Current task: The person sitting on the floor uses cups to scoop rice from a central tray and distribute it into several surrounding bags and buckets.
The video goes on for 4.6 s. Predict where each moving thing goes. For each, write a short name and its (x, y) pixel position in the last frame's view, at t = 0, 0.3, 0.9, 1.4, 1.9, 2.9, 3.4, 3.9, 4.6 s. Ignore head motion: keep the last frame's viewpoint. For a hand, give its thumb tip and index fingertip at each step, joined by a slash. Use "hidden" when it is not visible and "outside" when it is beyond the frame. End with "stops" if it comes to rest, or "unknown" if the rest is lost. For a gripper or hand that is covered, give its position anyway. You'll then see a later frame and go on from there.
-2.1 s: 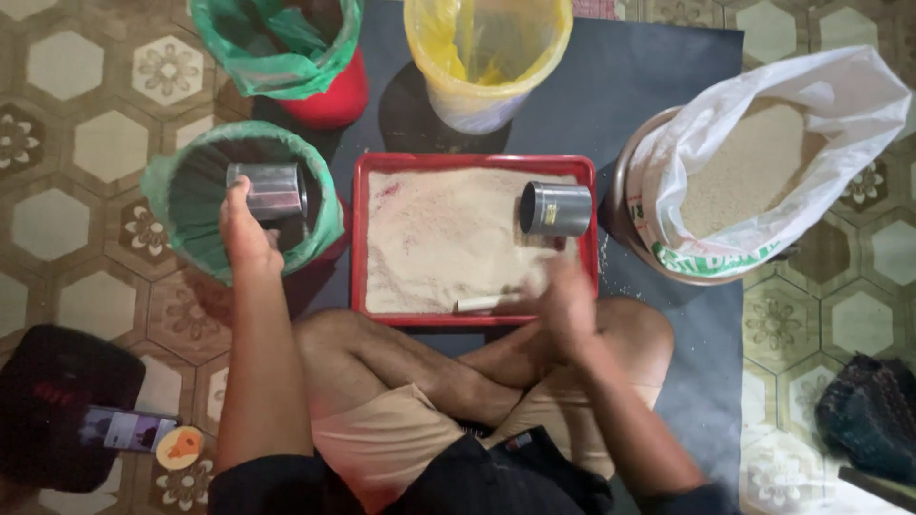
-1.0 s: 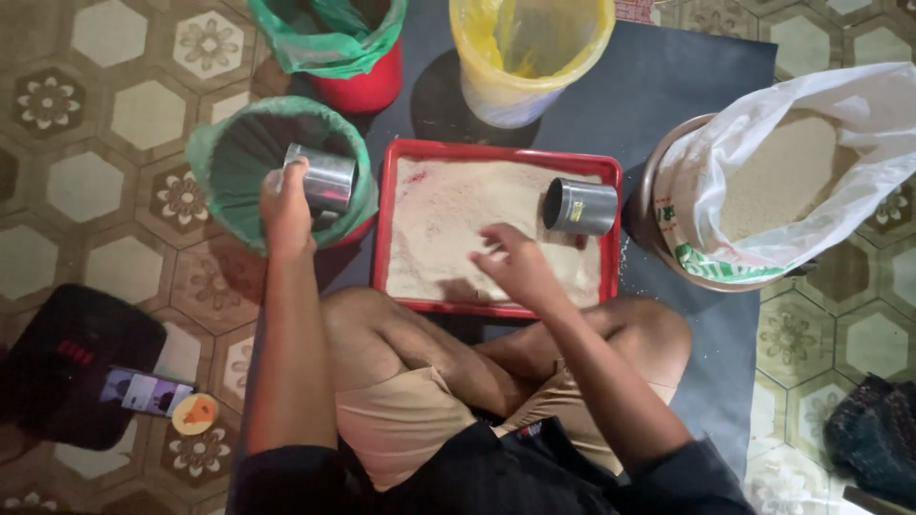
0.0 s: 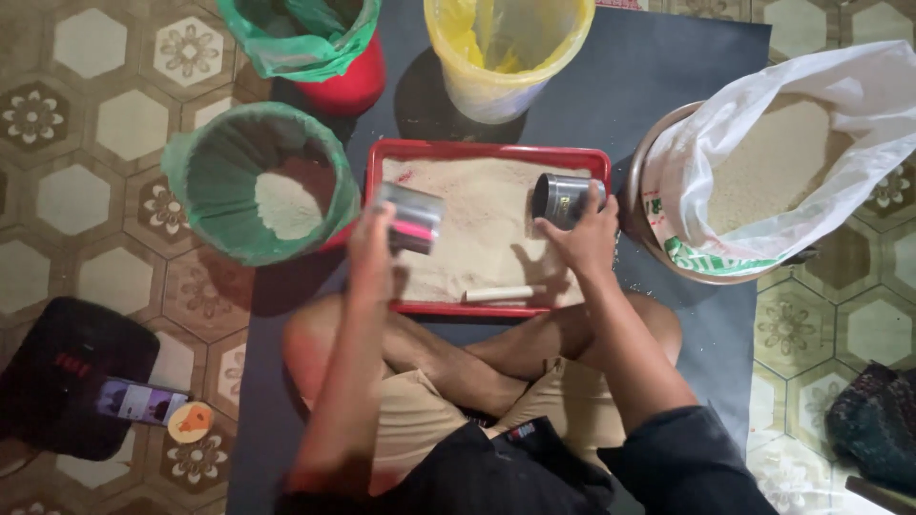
small shiny steel cup: (409, 219) (467, 250) (479, 241) stops
large dark metal cup: (568, 200) (576, 211) (583, 214) (588, 212) (580, 221) (559, 226) (587, 220) stops
patterned glass drinking jar: hidden hidden hidden hidden (320, 461) (320, 461) (331, 461) (318, 454) (211, 393)
red bucket with dark green liner: (306, 40) (306, 40) outside (342, 23) (325, 73) stops
red bucket with pale green liner and rice: (262, 183) (262, 183) (262, 183) (262, 183) (272, 180) (278, 198) stops
left hand: (396, 205)/(395, 200) (464, 234)/(451, 248) (352, 64)/(346, 17) (354, 103)/(354, 80) (334, 230)/(324, 219) (238, 472)/(225, 469) (370, 455)/(324, 454) (343, 437)/(302, 446) (265, 380)/(197, 370)
right hand: (537, 224)/(593, 183) (547, 236)/(597, 206) (555, 245)/(605, 209) (558, 245)/(609, 205) (567, 238)/(607, 208) (585, 241)/(609, 219) (561, 233)/(596, 204) (556, 239)/(608, 201) (556, 241)/(605, 203)

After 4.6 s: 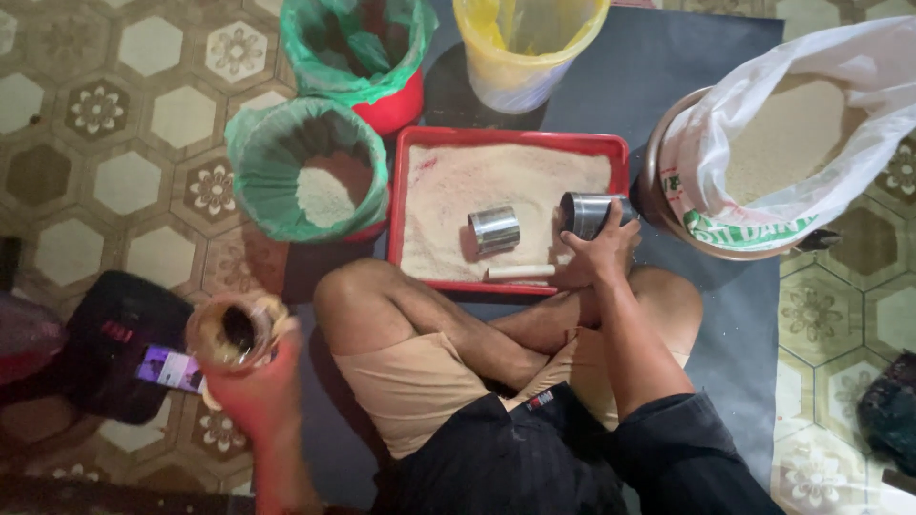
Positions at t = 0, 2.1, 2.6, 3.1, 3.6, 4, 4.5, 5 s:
large dark metal cup: (595, 215) (600, 222) (599, 222) (593, 232) (591, 235) (589, 240) stops
patterned glass drinking jar: (236, 333) hidden hidden (711, 406) (282, 320) (259, 421) (316, 452) (313, 455)
right hand: (566, 238)/(614, 199) (567, 242)/(621, 207) (567, 244)/(618, 209) (563, 254)/(609, 217) (564, 258)/(606, 221) (560, 260)/(605, 226) stops

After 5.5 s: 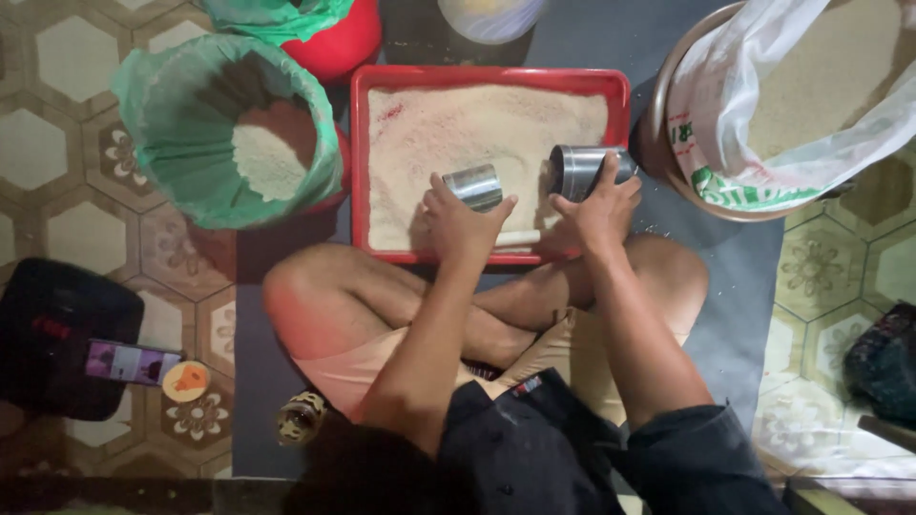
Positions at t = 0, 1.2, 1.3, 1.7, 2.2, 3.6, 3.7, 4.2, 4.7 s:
small shiny steel cup: (472, 189) (409, 102) (405, 105) (462, 122) (412, 151) (451, 193) (469, 191) (498, 165) (499, 173)
large dark metal cup: (590, 172) (584, 120) (580, 118) (518, 130) (574, 143) (576, 152) stops
left hand: (515, 203)/(433, 174) (431, 139)/(380, 91) (429, 140)/(378, 93) (486, 161)/(443, 115) (448, 185)/(380, 148) (470, 227)/(462, 236) (467, 225)/(469, 233) (496, 199)/(498, 201) (507, 206)/(509, 187)
right hand: (555, 201)/(612, 155) (547, 157)/(603, 105) (536, 154)/(599, 103) (487, 172)/(534, 116) (546, 170)/(610, 129) (583, 160)/(585, 173) (583, 158)/(587, 170) (560, 176)/(615, 167) (544, 182)/(624, 153)

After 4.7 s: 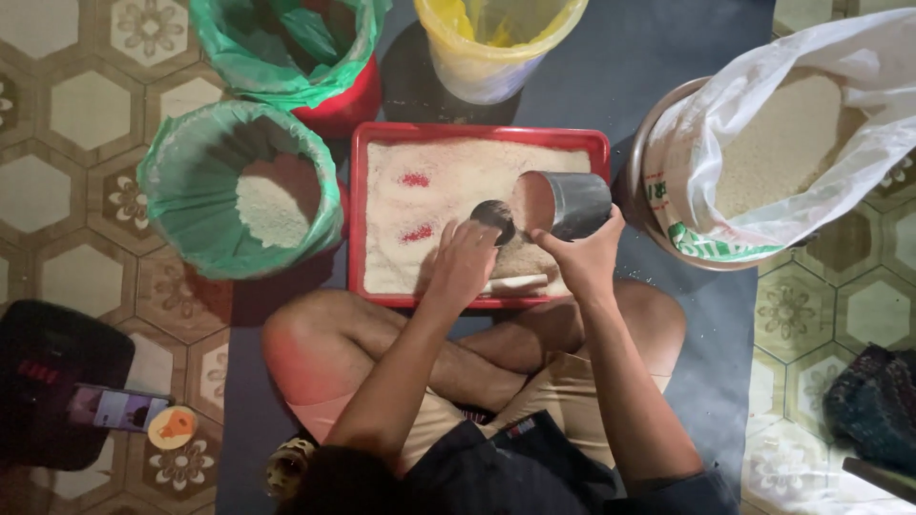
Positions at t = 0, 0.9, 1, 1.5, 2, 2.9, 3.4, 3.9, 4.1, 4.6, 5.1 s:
left hand: (498, 248)/(499, 230) (468, 297)/(473, 281) stops
right hand: (533, 230)/(608, 203) (527, 240)/(605, 200) (525, 241)/(604, 199) (526, 237)/(612, 190) (531, 238)/(619, 186) (538, 240)/(623, 183) (536, 239)/(623, 184) (537, 239)/(626, 182) (532, 240)/(623, 182) stops

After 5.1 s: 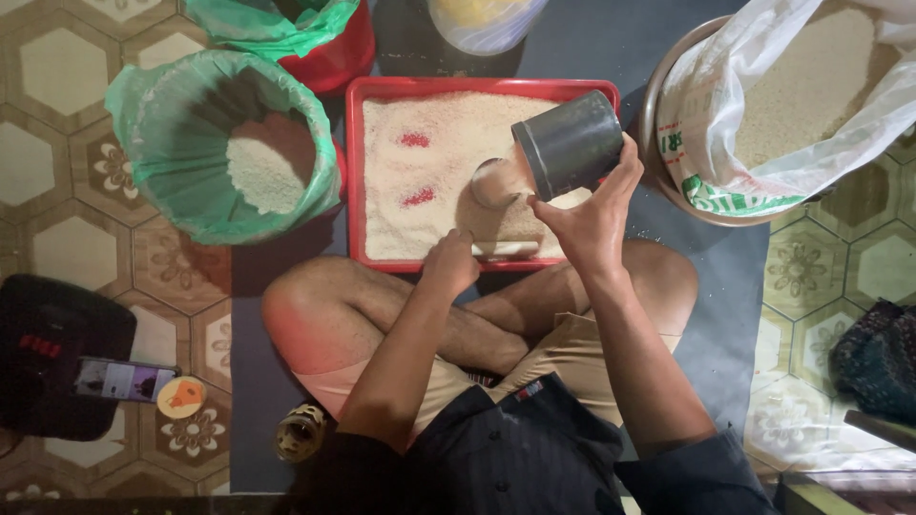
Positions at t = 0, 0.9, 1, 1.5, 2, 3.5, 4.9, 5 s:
large dark metal cup: (568, 145) (569, 145) (569, 145) (563, 149) (557, 150) (602, 169) stops
short white leveling stick: (501, 248) (502, 247) (502, 246) (505, 244) (506, 238) (461, 176) (478, 187) (466, 179)
left hand: (468, 258)/(467, 245) (471, 258)/(468, 248) (471, 259)/(468, 246) (475, 258)/(469, 246) (481, 254)/(472, 249) (466, 217)/(446, 209) stops
right hand: (529, 203)/(625, 132) (530, 204)/(628, 132) (530, 203)/(629, 132) (529, 206)/(623, 134) (526, 209)/(612, 135) (568, 206)/(655, 169) (568, 197)/(643, 173) (566, 195)/(642, 173)

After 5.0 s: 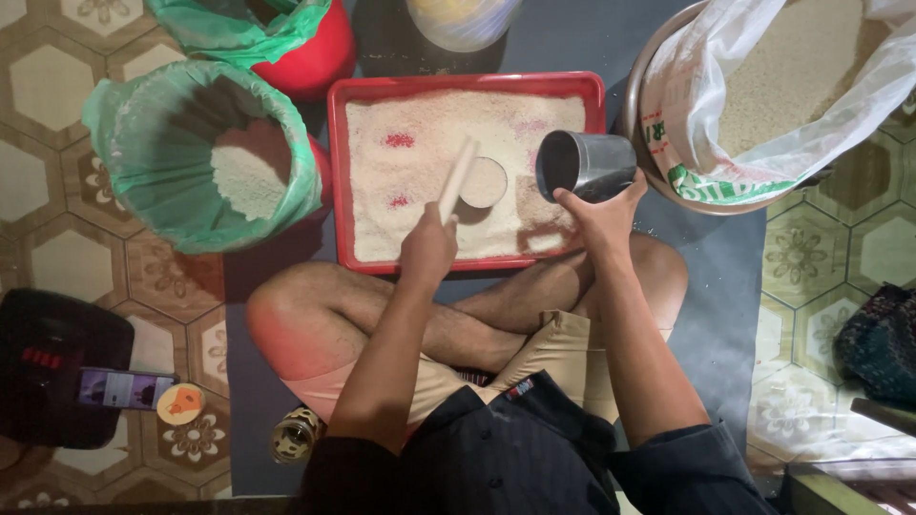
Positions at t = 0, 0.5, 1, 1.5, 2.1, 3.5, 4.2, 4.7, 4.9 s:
small shiny steel cup: (481, 183) (481, 183) (487, 178) (421, 159) (209, 157) (212, 166) stops
large dark metal cup: (585, 166) (583, 164) (568, 178) (563, 173) stops
short white leveling stick: (455, 182) (491, 246) stops
left hand: (456, 222)/(441, 214) (480, 265)/(470, 233) (503, 208)/(469, 151) (450, 181)/(385, 118) (197, 136)/(126, 120) (161, 144)/(152, 134) (162, 151)/(168, 134) (163, 158)/(178, 144) (162, 154)/(180, 144)
right hand: (556, 194)/(632, 168) (554, 188)/(632, 167) (538, 200)/(610, 166) (533, 192)/(606, 159) (531, 193)/(604, 160) stops

